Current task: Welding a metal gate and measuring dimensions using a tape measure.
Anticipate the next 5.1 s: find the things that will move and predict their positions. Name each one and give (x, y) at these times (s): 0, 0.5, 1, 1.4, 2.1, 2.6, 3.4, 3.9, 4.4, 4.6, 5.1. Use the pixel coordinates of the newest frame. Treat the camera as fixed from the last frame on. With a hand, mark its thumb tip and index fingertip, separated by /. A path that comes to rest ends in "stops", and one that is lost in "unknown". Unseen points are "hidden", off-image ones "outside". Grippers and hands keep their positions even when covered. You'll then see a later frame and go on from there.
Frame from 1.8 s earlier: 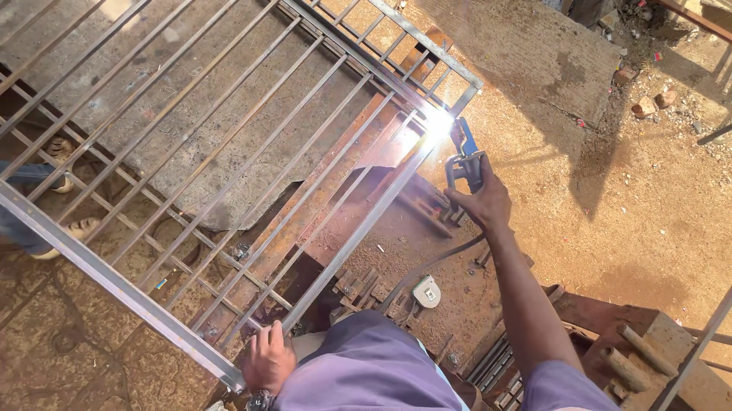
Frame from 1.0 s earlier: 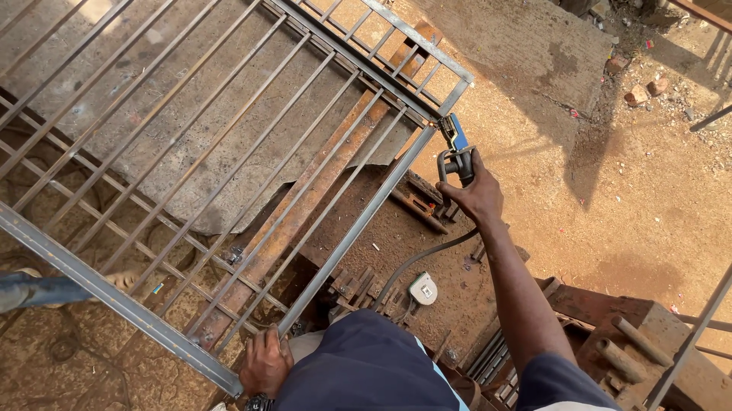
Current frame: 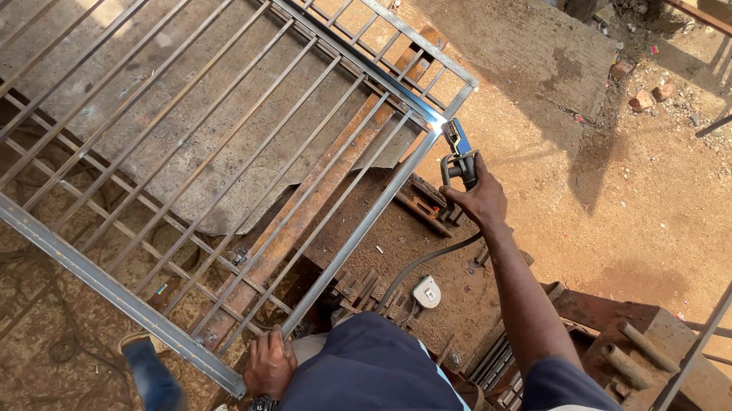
blue and black electrode holder: (461, 156) (463, 155) (461, 155) (461, 156) (496, 135) (375, 269) outside outside stops
left hand: (287, 339)/(276, 328) (286, 340)/(277, 324) (286, 341)/(275, 329) (286, 344)/(275, 328) (287, 340)/(278, 327) (282, 366)/(264, 339) outside outside outside outside outside
right hand: (440, 192)/(481, 156) (441, 192)/(473, 152) (441, 191)/(481, 155) (439, 192)/(480, 155) (458, 171)/(506, 136) (352, 326)/(392, 252) outside/(302, 409) outside/(296, 405) outside/(294, 404) outside/(291, 405) outside/(294, 402)

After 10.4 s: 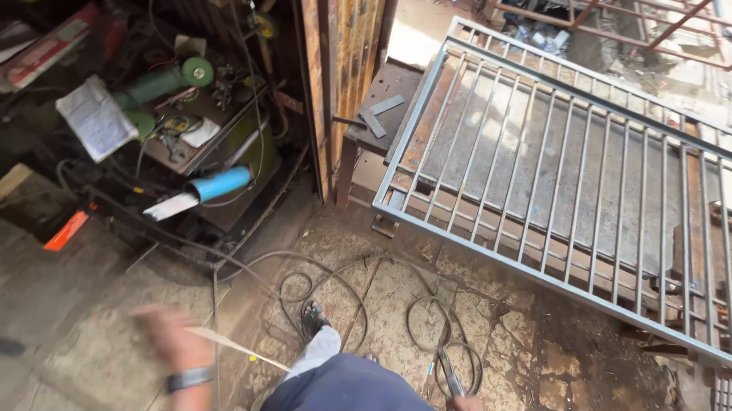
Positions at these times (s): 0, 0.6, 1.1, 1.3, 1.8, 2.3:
blue and black electrode holder: (453, 379) (412, 285) (414, 317) (417, 344) (433, 347) (457, 365)
long welding electrode rod: (238, 347) (334, 268) (324, 290) (318, 329) (329, 330) (356, 324)
left hand: (160, 312)/(145, 302) (343, 266)/(335, 270) (310, 300)/(307, 302) (322, 331)/(315, 328) (337, 335)/(329, 333) (341, 332)/(325, 327)
right hand: (449, 400)/(450, 392) (416, 314)/(432, 294) (414, 355)/(424, 331) (419, 375)/(424, 351) (435, 379)/(436, 364) (466, 390)/(452, 366)

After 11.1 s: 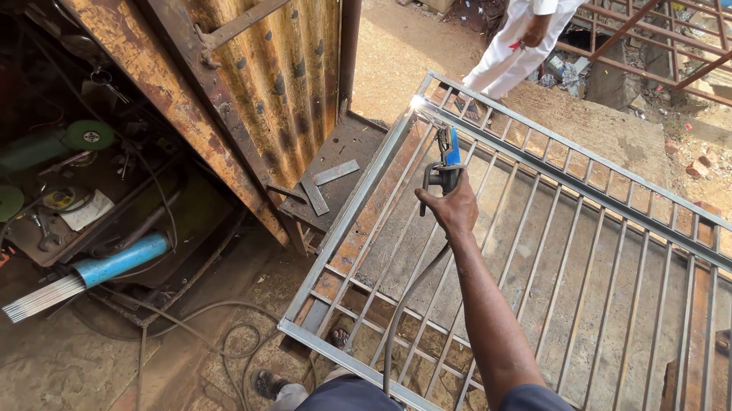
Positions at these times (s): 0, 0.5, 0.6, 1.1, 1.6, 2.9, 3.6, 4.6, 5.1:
blue and black electrode holder: (448, 163) (484, 173) (492, 191) outside outside outside outside outside outside
long welding electrode rod: (430, 118) (462, 94) (460, 99) (387, 256) (319, 401) (327, 375) (321, 377) (331, 373) (322, 383)
right hand: (417, 193)/(450, 173) (444, 190)/(472, 184) (462, 211)/(479, 202) outside outside outside outside outside outside

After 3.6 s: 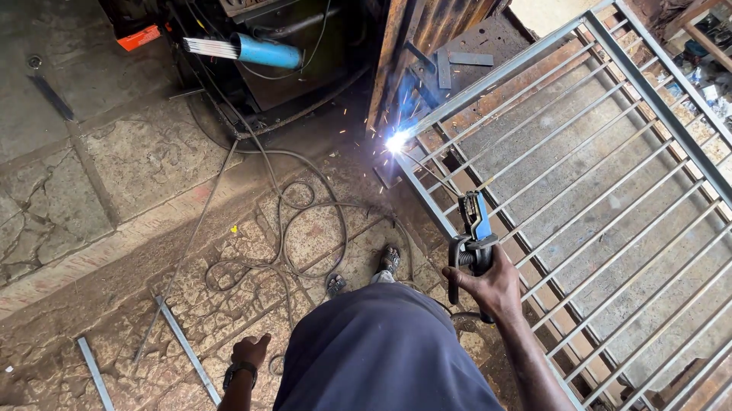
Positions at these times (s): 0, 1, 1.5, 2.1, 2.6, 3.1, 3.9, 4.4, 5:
blue and black electrode holder: (477, 236) (480, 236) (478, 241) (476, 239) (478, 239) (488, 240) (544, 266) outside outside
long welding electrode rod: (432, 171) (441, 172) (434, 172) (436, 174) (438, 172) (454, 169) (538, 175) (662, 387) outside
left hand: (271, 334)/(255, 341) (273, 332)/(258, 336) (273, 333)/(257, 338) (276, 334)/(260, 339) (278, 335)/(262, 341) (282, 330)/(263, 336) (335, 225)/(321, 209) (452, 102)/(444, 93) (452, 105)/(439, 90)
right hand: (447, 274)/(476, 258) (454, 270)/(477, 255) (449, 274)/(475, 255) (450, 273)/(476, 255) (451, 272)/(474, 252) (465, 270)/(485, 250) (507, 279)/(533, 277) outside outside

